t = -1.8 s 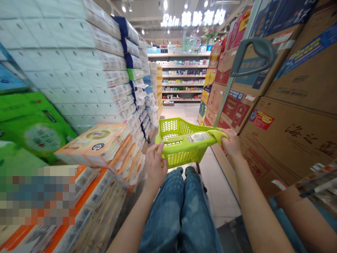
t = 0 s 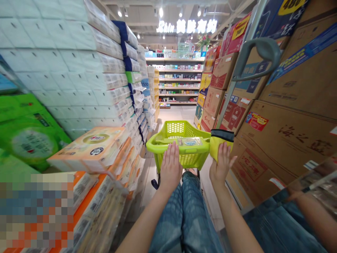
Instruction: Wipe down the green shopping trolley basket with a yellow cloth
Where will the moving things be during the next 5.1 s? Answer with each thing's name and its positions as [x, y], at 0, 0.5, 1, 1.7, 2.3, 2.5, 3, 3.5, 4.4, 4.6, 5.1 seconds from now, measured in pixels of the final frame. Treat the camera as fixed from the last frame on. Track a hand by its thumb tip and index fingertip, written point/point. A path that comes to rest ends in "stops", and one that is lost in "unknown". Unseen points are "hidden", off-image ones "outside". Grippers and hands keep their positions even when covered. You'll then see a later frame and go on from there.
yellow cloth with dark edge: [221, 143] [190, 146] [214, 143] [218, 144] [196, 144] [217, 144] [193, 144] [186, 146] [198, 145] [218, 144] [205, 144]
right hand: [215, 159]/[221, 144] [191, 163]/[187, 151] [208, 159]/[211, 143] [214, 161]/[217, 145] [197, 162]/[193, 147] [211, 161]/[216, 144] [195, 162]/[191, 147] [187, 163]/[184, 146] [199, 162]/[197, 145] [212, 162]/[217, 143] [203, 162]/[204, 146]

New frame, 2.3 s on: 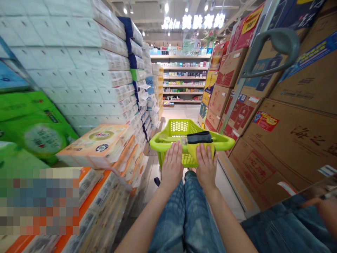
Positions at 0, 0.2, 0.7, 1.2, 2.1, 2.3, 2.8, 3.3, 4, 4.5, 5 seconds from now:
yellow cloth with dark edge: [201, 143] [223, 144] [198, 144] [191, 145] [203, 144] [224, 144] [210, 144] [191, 145] [190, 144] [221, 145] [204, 142]
right hand: [201, 162]/[198, 147] [216, 161]/[222, 145] [199, 162]/[196, 146] [191, 163]/[188, 146] [203, 162]/[202, 145] [216, 162]/[223, 143] [208, 162]/[209, 146] [189, 162]/[186, 146] [188, 163]/[186, 145] [211, 163]/[219, 144] [204, 162]/[203, 145]

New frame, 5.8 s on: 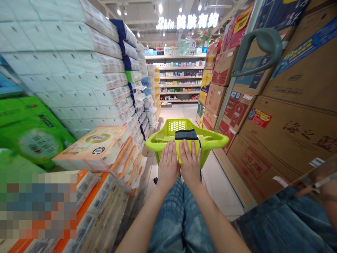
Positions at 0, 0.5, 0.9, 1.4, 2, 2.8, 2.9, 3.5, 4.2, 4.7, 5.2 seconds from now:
yellow cloth with dark edge: [187, 143] [217, 143] [187, 141] [218, 140] [214, 141] [217, 140] [217, 141] [215, 141] [210, 143] [190, 146] [209, 144]
right hand: [184, 158]/[180, 143] [211, 159]/[215, 141] [185, 156]/[179, 142] [213, 156]/[215, 137] [212, 157]/[210, 140] [213, 157]/[214, 138] [211, 158]/[215, 138] [213, 158]/[213, 140] [209, 161]/[209, 143] [191, 164]/[187, 147] [201, 164]/[207, 143]

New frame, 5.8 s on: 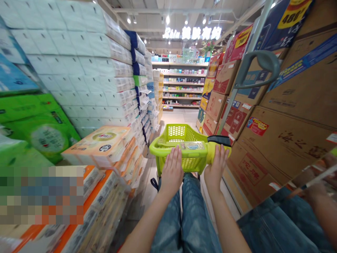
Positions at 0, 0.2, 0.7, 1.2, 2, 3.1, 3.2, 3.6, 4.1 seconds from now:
yellow cloth with dark edge: [219, 148] [195, 149] [209, 147] [214, 147] [187, 145] [218, 148] [218, 148] [188, 149] [206, 149]
right hand: [212, 165]/[217, 145] [191, 166]/[193, 148] [202, 164]/[207, 145] [212, 165]/[211, 146] [186, 160]/[176, 148] [210, 161]/[209, 146] [210, 162]/[210, 146] [183, 163]/[176, 149] [198, 162]/[200, 145]

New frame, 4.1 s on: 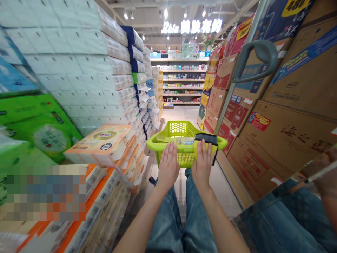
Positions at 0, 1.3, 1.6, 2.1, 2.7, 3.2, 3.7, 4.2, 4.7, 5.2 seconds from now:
yellow cloth with dark edge: [206, 145] [213, 145] [201, 145] [216, 145] [193, 144] [193, 144] [221, 143] [197, 143] [188, 144] [207, 143]
right hand: [198, 158]/[200, 142] [208, 160]/[209, 143] [194, 159]/[196, 142] [210, 157]/[212, 141] [192, 158]/[188, 142] [189, 158]/[188, 140] [215, 157]/[218, 138] [198, 158]/[193, 142] [189, 159]/[185, 141] [202, 158]/[203, 139]

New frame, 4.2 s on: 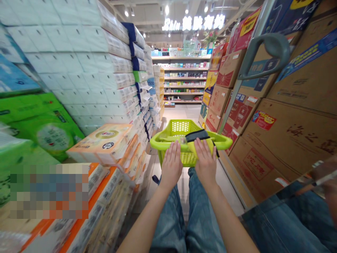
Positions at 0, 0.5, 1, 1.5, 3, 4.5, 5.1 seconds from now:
yellow cloth with dark edge: [200, 142] [190, 143] [210, 143] [221, 143] [218, 142] stops
right hand: [201, 157]/[195, 141] [192, 159]/[188, 140] [205, 158]/[207, 138] [215, 158]/[219, 139] [212, 157]/[215, 138] stops

